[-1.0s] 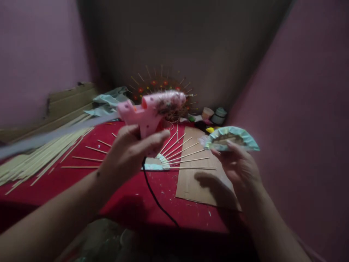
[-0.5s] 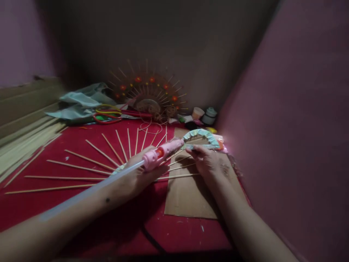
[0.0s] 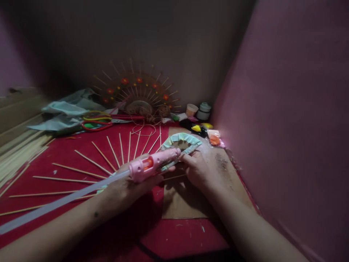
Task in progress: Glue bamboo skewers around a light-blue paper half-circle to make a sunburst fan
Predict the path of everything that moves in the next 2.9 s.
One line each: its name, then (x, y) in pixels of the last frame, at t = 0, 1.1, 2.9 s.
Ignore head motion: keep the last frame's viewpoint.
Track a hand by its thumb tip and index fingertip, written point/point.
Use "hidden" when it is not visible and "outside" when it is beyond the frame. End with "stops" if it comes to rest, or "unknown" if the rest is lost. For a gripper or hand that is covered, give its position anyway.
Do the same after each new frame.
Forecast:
pink hot glue gun: (153, 164) (130, 147) (147, 164)
light-blue paper-covered cardboard half-circle: (181, 146) (169, 167) (180, 156)
left hand: (165, 176)/(174, 153) (154, 164)/(148, 165) (162, 176)/(167, 153)
right hand: (175, 155)/(173, 150) (194, 147)/(178, 148) (177, 164)/(176, 153)

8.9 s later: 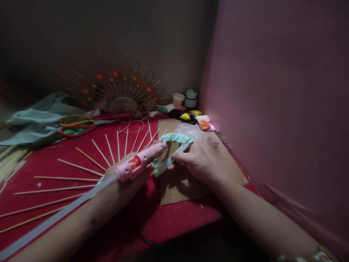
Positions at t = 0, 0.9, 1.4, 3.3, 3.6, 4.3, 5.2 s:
light-blue paper-covered cardboard half-circle: (173, 149) (172, 152) (171, 152) (169, 157) (169, 159) (173, 147) (169, 159)
right hand: (171, 158)/(164, 146) (172, 161)/(164, 146) (171, 161)/(163, 146) (167, 167)/(159, 152) (167, 168)/(164, 160) (176, 151)/(174, 144) (167, 166)/(162, 158)

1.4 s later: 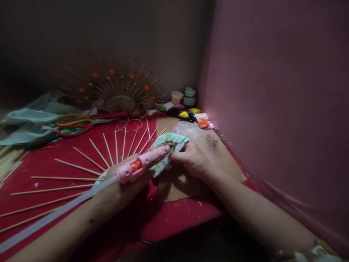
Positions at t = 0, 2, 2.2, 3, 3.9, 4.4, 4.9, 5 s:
pink hot glue gun: (142, 163) (139, 166) (141, 165) hidden (142, 163) (135, 157) (133, 155) (133, 154)
light-blue paper-covered cardboard half-circle: (170, 151) (167, 155) (168, 157) (172, 145) (167, 158) (167, 155) (171, 146) (172, 145)
right hand: (170, 159)/(161, 145) (165, 165)/(158, 150) (165, 166)/(163, 159) (174, 149)/(173, 142) (165, 164)/(160, 156) (169, 159)/(165, 153) (173, 151)/(170, 147) (174, 150)/(171, 144)

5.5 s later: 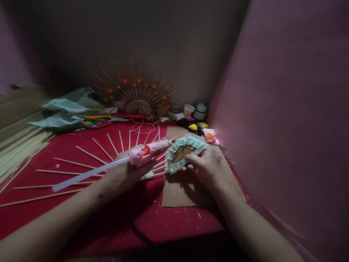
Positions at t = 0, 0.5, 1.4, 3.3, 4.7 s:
pink hot glue gun: (149, 152) (153, 158) (154, 160) hidden (151, 161)
left hand: (163, 159)/(168, 142) (161, 165)/(166, 151) (162, 166)/(167, 152) unknown

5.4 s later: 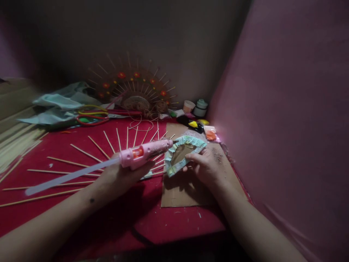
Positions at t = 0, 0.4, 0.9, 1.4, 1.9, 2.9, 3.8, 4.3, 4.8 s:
pink hot glue gun: (143, 153) (146, 152) (148, 155) (148, 154) (151, 158) (148, 153) stops
light-blue paper-covered cardboard half-circle: (183, 153) (185, 150) (188, 149) (186, 149) (185, 150) (188, 149) stops
right hand: (185, 156)/(182, 149) (187, 153)/(186, 148) (188, 151)/(188, 147) (187, 152)/(186, 146) (186, 153)/(185, 146) (189, 151)/(189, 150) (189, 150)/(190, 148) (190, 150)/(191, 147) (190, 150)/(189, 143)

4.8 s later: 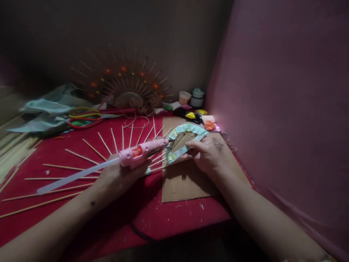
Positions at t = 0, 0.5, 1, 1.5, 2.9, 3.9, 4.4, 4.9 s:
right hand: (186, 143)/(185, 135) (187, 143)/(188, 138) (186, 143)/(186, 141) (186, 143)/(186, 137) (192, 139)/(194, 141) stops

